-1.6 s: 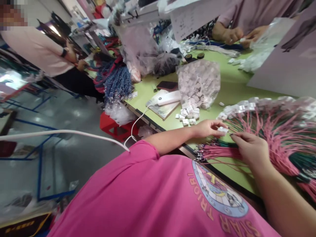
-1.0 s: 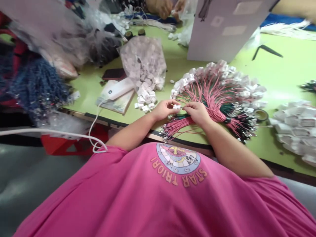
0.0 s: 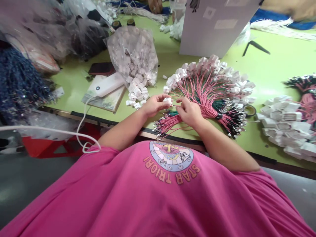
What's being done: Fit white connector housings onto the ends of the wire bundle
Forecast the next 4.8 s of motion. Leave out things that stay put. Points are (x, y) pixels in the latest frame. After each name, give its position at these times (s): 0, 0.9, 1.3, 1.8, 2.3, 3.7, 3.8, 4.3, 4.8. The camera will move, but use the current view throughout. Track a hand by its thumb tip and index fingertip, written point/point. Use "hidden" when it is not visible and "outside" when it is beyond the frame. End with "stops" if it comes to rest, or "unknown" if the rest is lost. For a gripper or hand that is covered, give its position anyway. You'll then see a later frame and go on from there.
left hand: (171, 103)/(170, 98) (171, 103)/(170, 99) (173, 108)/(171, 102) (173, 109)/(171, 102) (174, 109)/(172, 103) (139, 80)/(143, 80) (138, 75)/(140, 69) (155, 54)/(145, 44) (146, 71)/(147, 64)
right hand: (178, 106)/(176, 101) (177, 105)/(175, 103) (176, 109)/(176, 110) stops

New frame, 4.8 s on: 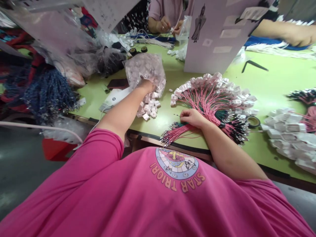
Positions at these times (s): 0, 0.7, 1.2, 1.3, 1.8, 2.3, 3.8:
left hand: (155, 85)/(156, 80) (157, 101)/(160, 95) (176, 109)/(177, 106) (175, 109)/(177, 107) (177, 113)/(176, 109) (180, 118)/(179, 112) (177, 117)/(178, 113)
right hand: (182, 120)/(181, 120) (180, 116)/(178, 115) (183, 113)/(181, 113) (184, 113)/(181, 114) (183, 113)/(182, 116) (182, 115)/(182, 118) (181, 115)/(180, 119)

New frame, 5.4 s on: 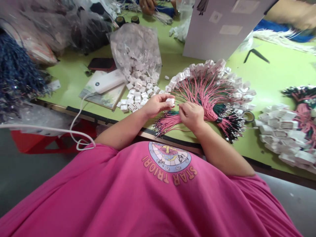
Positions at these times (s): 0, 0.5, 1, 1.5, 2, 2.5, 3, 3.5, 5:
white connector housing: (170, 102) (171, 103) (168, 92) (176, 72) hidden hidden hidden hidden hidden
left hand: (174, 104)/(174, 98) (175, 106)/(175, 101) (169, 95)/(172, 89) (177, 76)/(180, 70) (167, 96)/(164, 92) (172, 105)/(175, 98) (176, 108)/(177, 100) stops
right hand: (180, 107)/(179, 112) (177, 107)/(175, 109) (178, 109)/(172, 105) (175, 113)/(172, 113) (177, 111)/(174, 111) (181, 104)/(180, 105) stops

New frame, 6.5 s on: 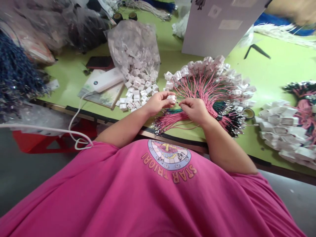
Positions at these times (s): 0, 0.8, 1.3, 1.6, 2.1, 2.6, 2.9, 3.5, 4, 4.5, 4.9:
white connector housing: (171, 99) (173, 102) (174, 105) (173, 97) (177, 82) hidden hidden hidden hidden hidden hidden
white connector housing: hidden hidden hidden hidden hidden (152, 107) (164, 96) (172, 101) (173, 101) (171, 98) (171, 98)
left hand: (174, 100)/(176, 95) (176, 107)/(176, 100) (177, 109)/(176, 103) (176, 101)/(175, 95) (176, 87)/(179, 80) (151, 109)/(152, 106) (167, 100)/(165, 93) (175, 107)/(175, 99) (177, 107)/(178, 101) (174, 103)/(175, 96) (174, 101)/(175, 95)
right hand: (181, 105)/(179, 107) (179, 106)/(179, 110) (178, 107)/(178, 111) (181, 101)/(179, 104) (177, 111)/(174, 112) (175, 106)/(173, 106) (178, 103)/(176, 103) (181, 102)/(180, 106) (179, 103)/(177, 106) (175, 119)/(175, 121) (178, 128)/(174, 129)

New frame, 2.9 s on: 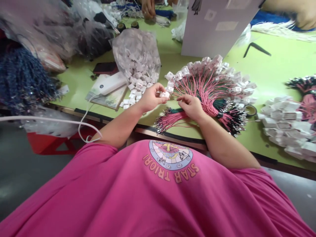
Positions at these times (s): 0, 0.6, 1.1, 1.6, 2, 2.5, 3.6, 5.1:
white connector housing: (165, 95) (173, 100) (174, 100) (171, 98) (171, 98) (172, 99) (172, 99) (176, 79)
left hand: (167, 99)/(166, 93) (176, 106)/(175, 98) (177, 106)/(179, 100) (175, 102)/(175, 96) (174, 100)/(175, 94) (175, 101)/(176, 96) (176, 101)/(175, 95) (175, 84)/(176, 77)
right hand: (178, 102)/(176, 102) (181, 101)/(180, 104) (179, 102)/(178, 105) (176, 117)/(176, 120) (179, 125)/(175, 127) (182, 103)/(179, 107) (183, 103)/(182, 106) (180, 111)/(177, 113)

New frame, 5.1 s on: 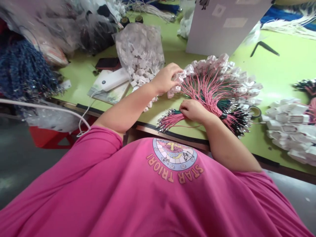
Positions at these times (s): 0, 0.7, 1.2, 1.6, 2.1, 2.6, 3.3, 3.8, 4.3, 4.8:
left hand: (178, 83)/(180, 76) (176, 100)/(177, 95) (179, 102)/(177, 99) (180, 103)/(178, 99) (175, 98)/(174, 94) (177, 100)/(176, 96) (178, 99)/(176, 96) (178, 100)/(175, 97) (180, 104)/(177, 100) (176, 98)/(175, 94)
right hand: (182, 110)/(179, 112) (183, 101)/(181, 103) (184, 102)/(180, 105) (183, 102)/(180, 105) (174, 118)/(174, 119) (174, 120)/(170, 122) (184, 103)/(183, 108) (184, 105)/(184, 109) (180, 105)/(181, 109) (185, 101)/(180, 100)

